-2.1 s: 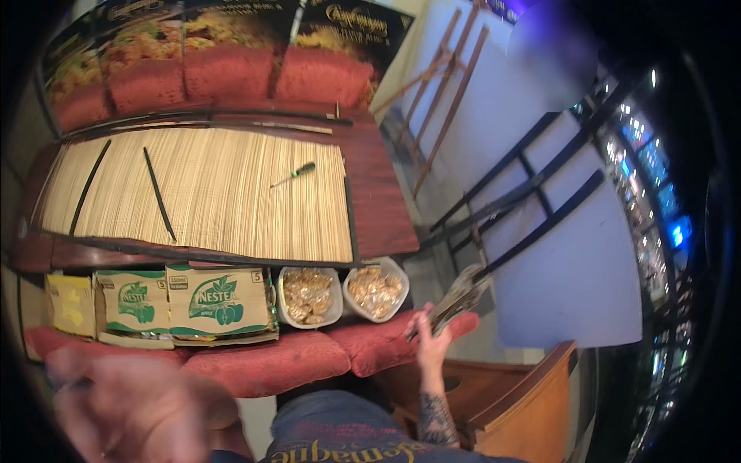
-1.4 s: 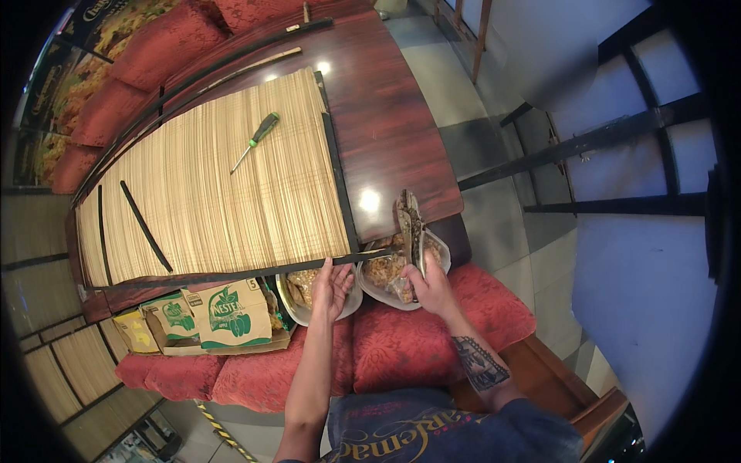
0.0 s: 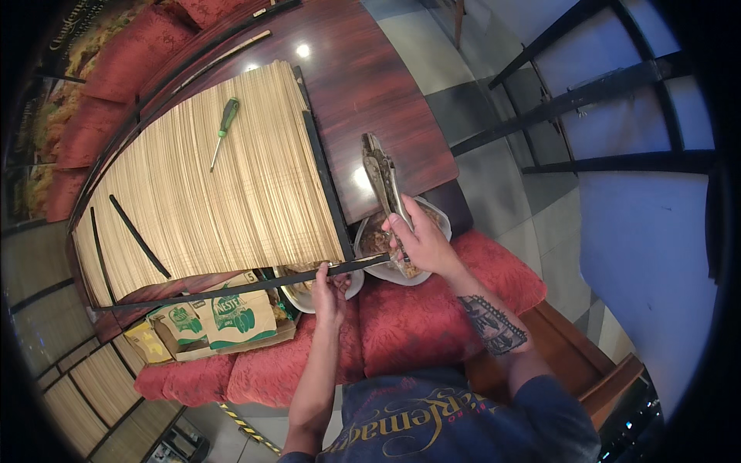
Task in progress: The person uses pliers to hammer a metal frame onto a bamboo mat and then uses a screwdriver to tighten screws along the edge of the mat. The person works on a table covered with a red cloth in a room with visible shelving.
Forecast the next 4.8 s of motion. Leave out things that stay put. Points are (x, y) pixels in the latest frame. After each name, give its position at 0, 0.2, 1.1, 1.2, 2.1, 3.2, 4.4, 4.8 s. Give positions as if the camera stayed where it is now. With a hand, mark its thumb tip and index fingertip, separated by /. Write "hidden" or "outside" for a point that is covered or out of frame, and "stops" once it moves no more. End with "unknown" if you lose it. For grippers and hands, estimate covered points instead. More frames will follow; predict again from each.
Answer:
metal locking pliers: (384, 185) (382, 202) (379, 193) (375, 199) (400, 221) (419, 213) (441, 224) (413, 227)
bamboo mat panel with black frame: (211, 194) (213, 192) (214, 190) (212, 191) (198, 194) (198, 205) stops
left hand: (320, 264)/(331, 264) (320, 265)/(332, 265) (329, 186)/(311, 194) (324, 186)/(306, 196) (317, 182)/(295, 198) (327, 180)/(307, 190) (332, 174)/(315, 183) (333, 172)/(317, 186)
right hand: (392, 221)/(388, 198) (391, 231)/(386, 211) (395, 225)/(388, 202) (400, 228)/(390, 204) (409, 249)/(416, 221) (385, 222)/(379, 211) (387, 236)/(391, 205) (369, 231)/(372, 204)

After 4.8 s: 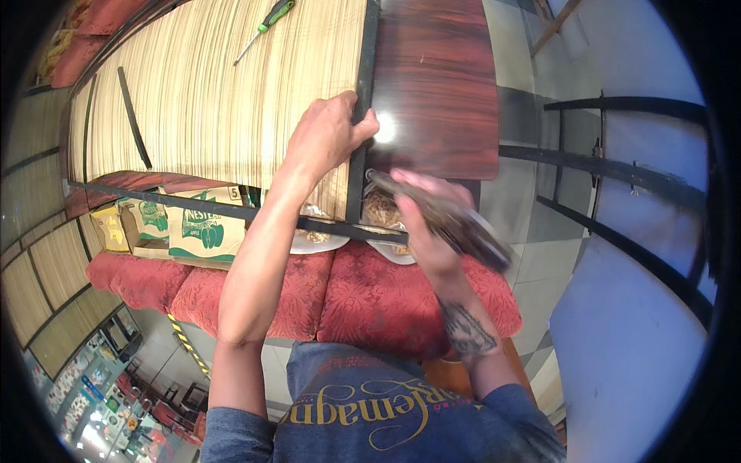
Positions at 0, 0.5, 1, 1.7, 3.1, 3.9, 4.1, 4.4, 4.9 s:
metal locking pliers: (445, 219) (502, 249) (451, 227) (457, 233) (470, 223) (477, 223) (546, 280) (518, 215) (508, 200)
bamboo mat panel with black frame: (206, 100) (207, 98) (203, 100) (212, 95) (221, 87) (225, 82) (226, 81) (234, 74) (239, 77)
left hand: (370, 115)/(345, 122) (372, 119)/(347, 129) (368, 117)/(342, 128) (376, 115)/(348, 128) (387, 99)/(358, 114) (392, 103)/(364, 117) (394, 94)/(364, 110) (385, 104)/(357, 114) (383, 135)/(357, 133)
right hand: (391, 199)/(411, 172) (424, 223)/(462, 199) (404, 216)/(427, 188) (424, 234)/(440, 214) (426, 209)/(450, 183) (434, 206)/(449, 171) (473, 232)/(487, 192) (452, 172)/(490, 154) (472, 176)/(492, 164)

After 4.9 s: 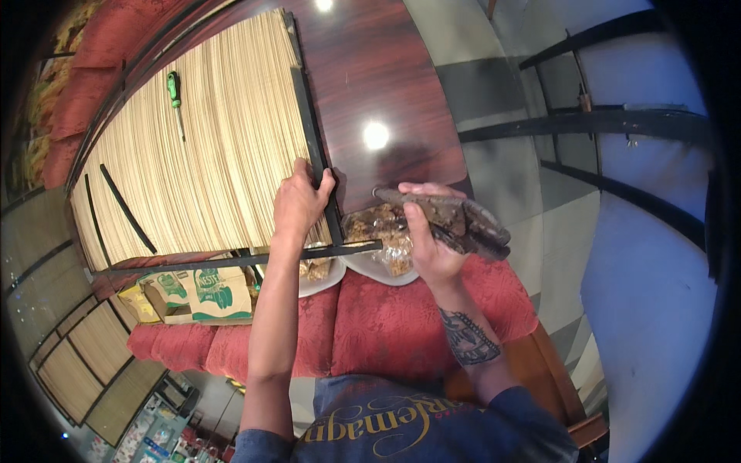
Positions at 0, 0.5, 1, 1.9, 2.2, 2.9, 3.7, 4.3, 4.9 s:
metal locking pliers: (449, 220) (415, 229) (447, 233) (472, 286) (473, 275) (401, 239) (371, 233) (405, 236) (432, 235)
bamboo mat panel with black frame: (188, 169) (210, 159) (196, 166) (185, 175) (184, 176) stops
left hand: (332, 174)/(309, 179) (333, 230)/(316, 235) (330, 235)/(314, 240) (329, 237)/(311, 243) (330, 237)/(311, 243) (335, 230)/(314, 233) (334, 234)/(315, 237) (332, 228)/(313, 230) (340, 221)/(319, 223)
right hand: (404, 207)/(421, 187) (373, 226)/(386, 197) (367, 233)/(375, 202) (370, 266)/(388, 235) (373, 255)/(378, 220) (347, 243)/(347, 214) (345, 234)/(349, 205) (336, 234)/(331, 201) (347, 228)/(352, 194)

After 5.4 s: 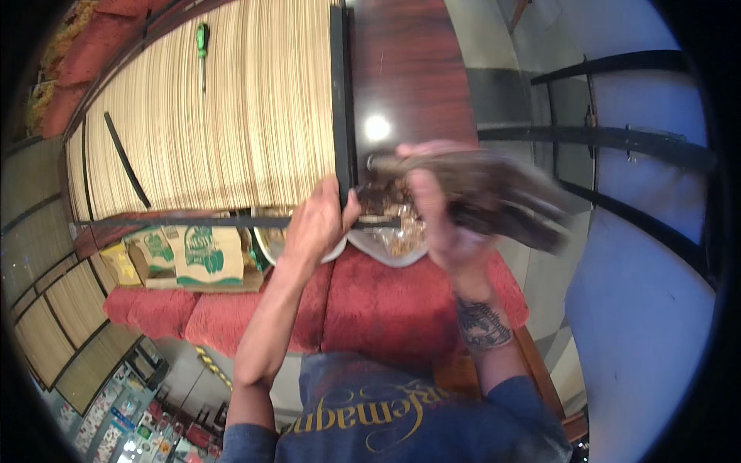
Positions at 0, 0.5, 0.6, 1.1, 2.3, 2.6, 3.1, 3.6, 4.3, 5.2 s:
metal locking pliers: (477, 193) (412, 189) (469, 195) (475, 186) (419, 213) (465, 268) (416, 235) (472, 265) (429, 253) (411, 227)
bamboo mat panel with black frame: (199, 122) (201, 125) (199, 122) (209, 119) (204, 121) (197, 127) (205, 124) (215, 127) (217, 125) (219, 120)
left hand: (354, 198)/(332, 198) (355, 198)/(332, 200) (352, 198)/(329, 199) (346, 173)/(332, 183) (354, 223)/(345, 203) (357, 223)/(349, 204) (356, 232)/(348, 215) (341, 226)/(330, 212) (355, 233)/(338, 185) (350, 233)/(341, 189)
right hand: (390, 187)/(404, 156) (381, 188)/(388, 162) (393, 186)/(403, 158) (426, 174)/(443, 150) (403, 215)/(420, 192) (428, 237)/(450, 220) (391, 222)/(402, 206) (418, 234)/(439, 215) (396, 236)/(411, 216) (394, 218)/(404, 204)

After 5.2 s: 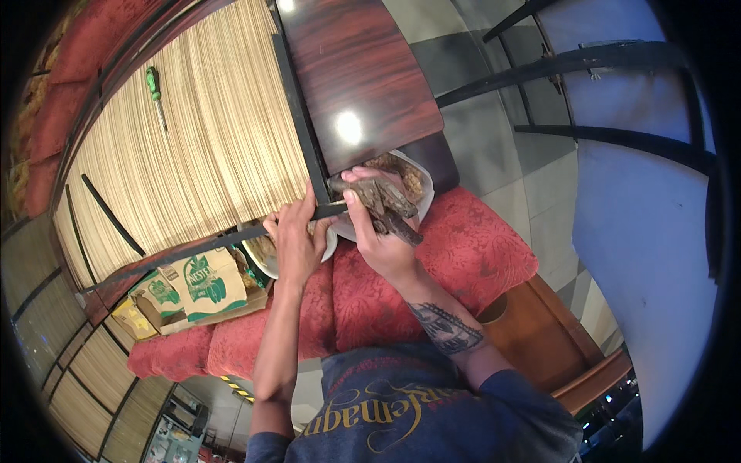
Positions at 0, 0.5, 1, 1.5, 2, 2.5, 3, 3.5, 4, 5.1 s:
metal locking pliers: (377, 201) (424, 207) (414, 191) (387, 186) (405, 169) (424, 132) outside outside outside (279, 9)
bamboo mat panel with black frame: (179, 153) (180, 161) (181, 157) (180, 156) (175, 153) (165, 140) (170, 132) (163, 135) (165, 140) (170, 154)
left hand: (331, 227)/(310, 187) (331, 229)/(309, 189) (329, 227)/(308, 187) (329, 227)/(307, 183) (339, 232)/(313, 189) (305, 85)/(286, 97) (291, 60)/(275, 72) (296, 53)/(279, 69) (300, 49)/(288, 60) (303, 56)/(289, 68)
right hand: (358, 197)/(364, 180) (381, 198)/(391, 174) (382, 179)/(391, 156) (353, 179)/(359, 162) (373, 160)/(369, 149) (400, 129)/(405, 109) outside outside outside (278, 13)/outside

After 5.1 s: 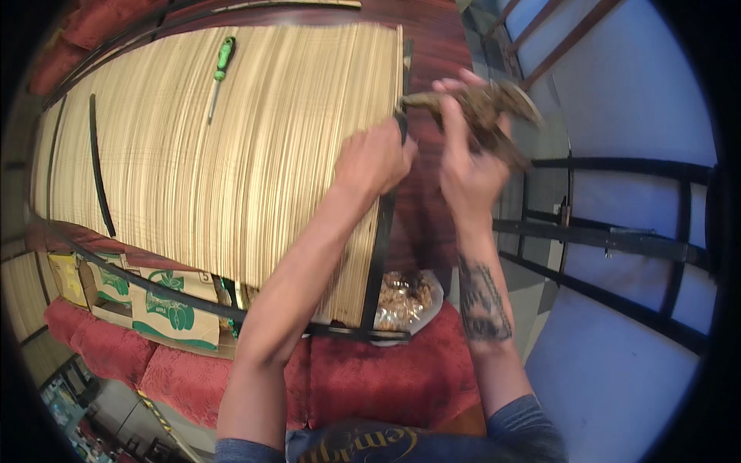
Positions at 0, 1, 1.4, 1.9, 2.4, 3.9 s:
metal locking pliers: (477, 113) (564, 194) (598, 187) (539, 194) (519, 210) (502, 119)
bamboo mat panel with black frame: (211, 153) (218, 157) (213, 150) (224, 147) (248, 146) (219, 146)
left hand: (412, 142)/(387, 141) (406, 139)/(380, 137) (411, 144)/(386, 142) (395, 147)/(368, 146) (374, 150)/(346, 148) (406, 149)/(381, 154)
right hand: (479, 120)/(497, 100) (498, 140)/(514, 115) (567, 147)/(584, 123) (541, 178)/(549, 159) (524, 199)/(520, 181) (469, 123)/(489, 103)

